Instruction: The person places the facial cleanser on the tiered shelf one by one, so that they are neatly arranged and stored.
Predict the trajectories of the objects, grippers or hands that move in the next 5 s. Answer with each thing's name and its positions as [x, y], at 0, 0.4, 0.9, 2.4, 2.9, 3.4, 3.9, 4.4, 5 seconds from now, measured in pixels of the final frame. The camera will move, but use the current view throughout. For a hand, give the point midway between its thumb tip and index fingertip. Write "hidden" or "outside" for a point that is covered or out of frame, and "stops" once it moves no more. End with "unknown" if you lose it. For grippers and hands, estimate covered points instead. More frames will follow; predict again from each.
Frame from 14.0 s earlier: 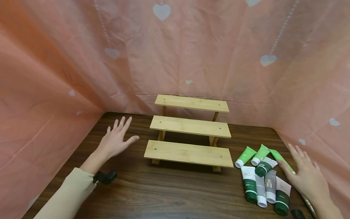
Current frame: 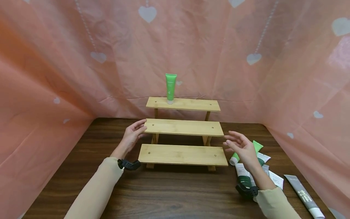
light green tube with white cap: [255, 147] [255, 147] [255, 147] [247, 148] [245, 148] [243, 148] [240, 147] [241, 146] [242, 140]

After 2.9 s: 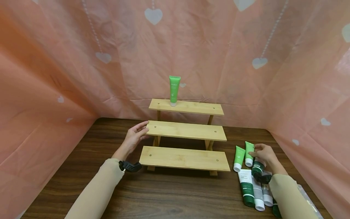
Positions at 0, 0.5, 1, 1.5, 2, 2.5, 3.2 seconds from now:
light green tube with white cap: [249, 154] [247, 154] [244, 153] [244, 152] [246, 146] [248, 143] hidden
right hand: [255, 150] [250, 149] [247, 148] [246, 148] [250, 142] [252, 140] unknown

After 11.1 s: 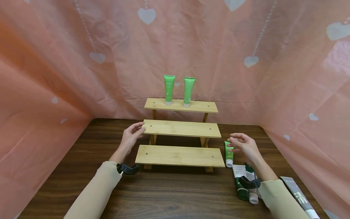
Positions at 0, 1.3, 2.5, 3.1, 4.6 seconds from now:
light green tube with white cap: [229, 154] [229, 154] [227, 153] [228, 153] [233, 132]
right hand: [233, 137] [236, 148] [232, 150] [232, 149] [238, 131]

